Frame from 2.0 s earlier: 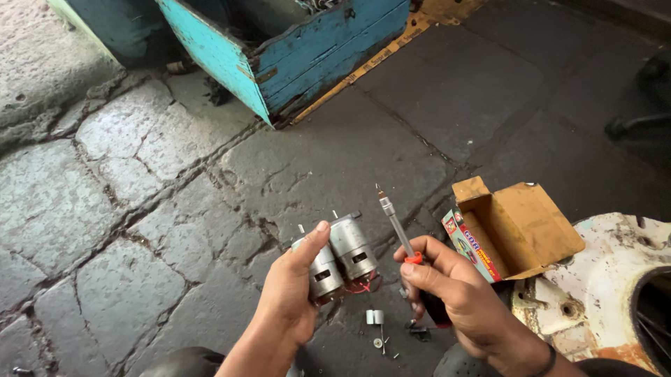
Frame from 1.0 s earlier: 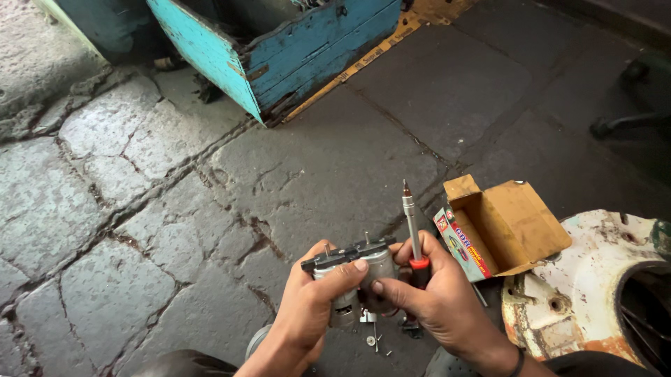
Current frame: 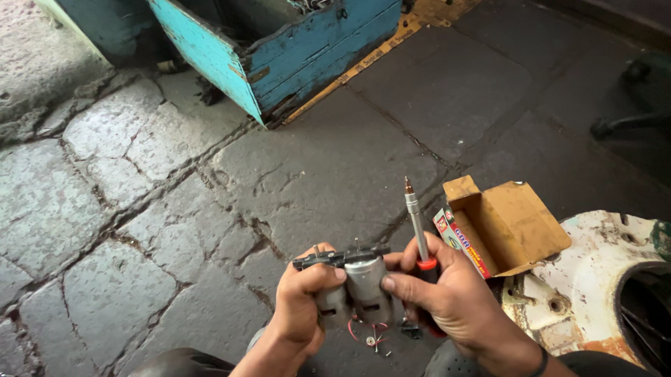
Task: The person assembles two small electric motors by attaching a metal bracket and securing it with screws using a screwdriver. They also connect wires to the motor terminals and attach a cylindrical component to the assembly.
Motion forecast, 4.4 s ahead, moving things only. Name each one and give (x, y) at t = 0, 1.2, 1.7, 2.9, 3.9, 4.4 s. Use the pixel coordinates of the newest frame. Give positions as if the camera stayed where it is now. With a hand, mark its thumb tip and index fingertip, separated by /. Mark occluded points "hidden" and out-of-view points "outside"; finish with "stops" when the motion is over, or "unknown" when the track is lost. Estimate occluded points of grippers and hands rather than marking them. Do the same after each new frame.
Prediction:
twin motor assembly with black bracket: (349, 287) (355, 276) (362, 286) (366, 263) (313, 253) (300, 248)
red and black screwdriver: (426, 264) (411, 259) (406, 259) (430, 257) (437, 233) (615, 180)
left hand: (333, 274)/(336, 272) (338, 251)/(344, 265) (334, 247)/(350, 266) (365, 241)/(375, 257) (316, 228)/(314, 233) (298, 220)/(306, 224)
right hand: (389, 280)/(411, 272) (373, 278)/(393, 260) (368, 279)/(382, 257) (386, 276)/(396, 238) (415, 232)/(416, 219) (639, 166)/(615, 162)

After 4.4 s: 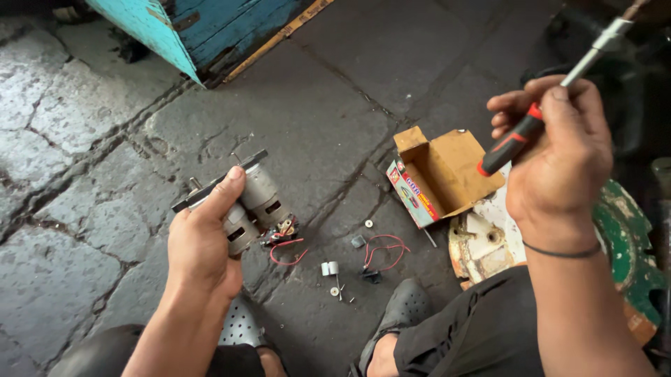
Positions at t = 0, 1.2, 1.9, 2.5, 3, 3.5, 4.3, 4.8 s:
twin motor assembly with black bracket: (239, 206) (221, 206) (211, 211) (233, 192) (234, 186) (239, 192) (252, 203) (255, 201)
red and black screwdriver: (538, 111) hidden hidden (360, 231) (348, 246) (336, 249) (338, 257) (338, 257)
short metal sleeve ring: (329, 268) (329, 268) (329, 268) (329, 268) (329, 268) (329, 268) (340, 181) (334, 114)
left hand: (232, 175)/(243, 181) (207, 171)/(231, 183) (201, 175)/(210, 179) (258, 179)/(241, 188) (265, 180)/(246, 184) (269, 187)/(247, 192) (193, 164)/(238, 173) (204, 160)/(238, 168)
right hand: (558, 95)/(538, 93) outside outside (349, 222)/(351, 212) (354, 260)/(349, 243) (336, 262)/(334, 251) (343, 189)/(355, 194) (397, 146)/(360, 122)

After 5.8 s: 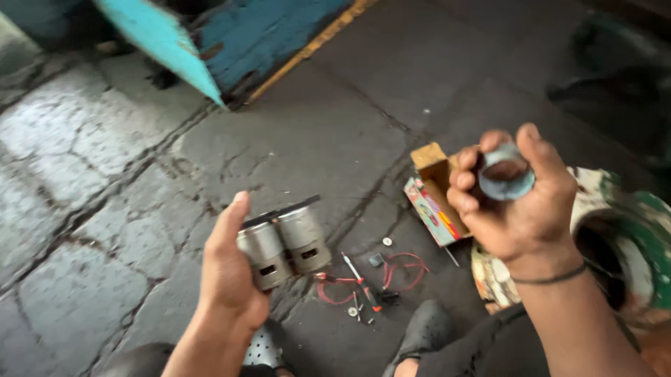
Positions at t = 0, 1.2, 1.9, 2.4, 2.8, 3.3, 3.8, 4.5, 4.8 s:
twin motor assembly with black bracket: (283, 245) (273, 245) (271, 240) (268, 236) (264, 237) (223, 224) (268, 243) (323, 252) (321, 256)
short metal sleeve ring: (505, 174) (607, 184) (408, 277) stops
small round bearing with yellow center: (352, 311) (352, 311) (352, 311) (352, 311) (388, 290) (453, 251) (567, 183) (395, 224) (402, 218)
left hand: (235, 196)/(265, 199) (231, 200)/(256, 204) (266, 213)/(278, 223) (269, 218)/(265, 220) (264, 225)/(257, 236) (225, 206)/(215, 212) (268, 220)/(254, 229) (330, 266)/(315, 252) (326, 271)/(313, 256)
right hand: (532, 132)/(493, 152) (624, 195)/(618, 175) (402, 287)/(413, 267) (351, 296)/(351, 289) (345, 305)/(345, 304) (354, 295)/(352, 290) (577, 187)/(584, 183) (410, 219)/(400, 214) (414, 211)/(405, 210)

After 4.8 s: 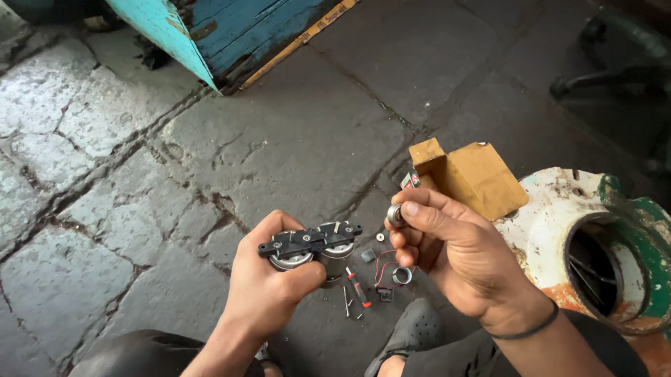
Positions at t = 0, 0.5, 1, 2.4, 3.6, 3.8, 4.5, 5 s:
twin motor assembly with black bracket: (311, 251) (300, 248) (298, 250) (318, 260) (320, 261) (320, 261) (319, 265) (323, 267)
small round bearing with yellow center: (396, 215) (394, 227) (396, 234) (366, 234) (350, 240) (349, 242) (355, 243) (356, 249)
left hand: (315, 267)/(303, 251) (304, 268)/(293, 250) (300, 271)/(290, 253) (327, 272)/(302, 253) (328, 272)/(304, 255) (328, 274)/(305, 255) (326, 275)/(309, 260) (330, 281)/(312, 264)
right hand: (408, 208)/(399, 207) (410, 219)/(391, 208) (411, 226)/(396, 217) (379, 237)/(365, 221) (355, 255)/(349, 226) (355, 256)/(351, 229) (363, 230)/(313, 240) (358, 237)/(319, 245)

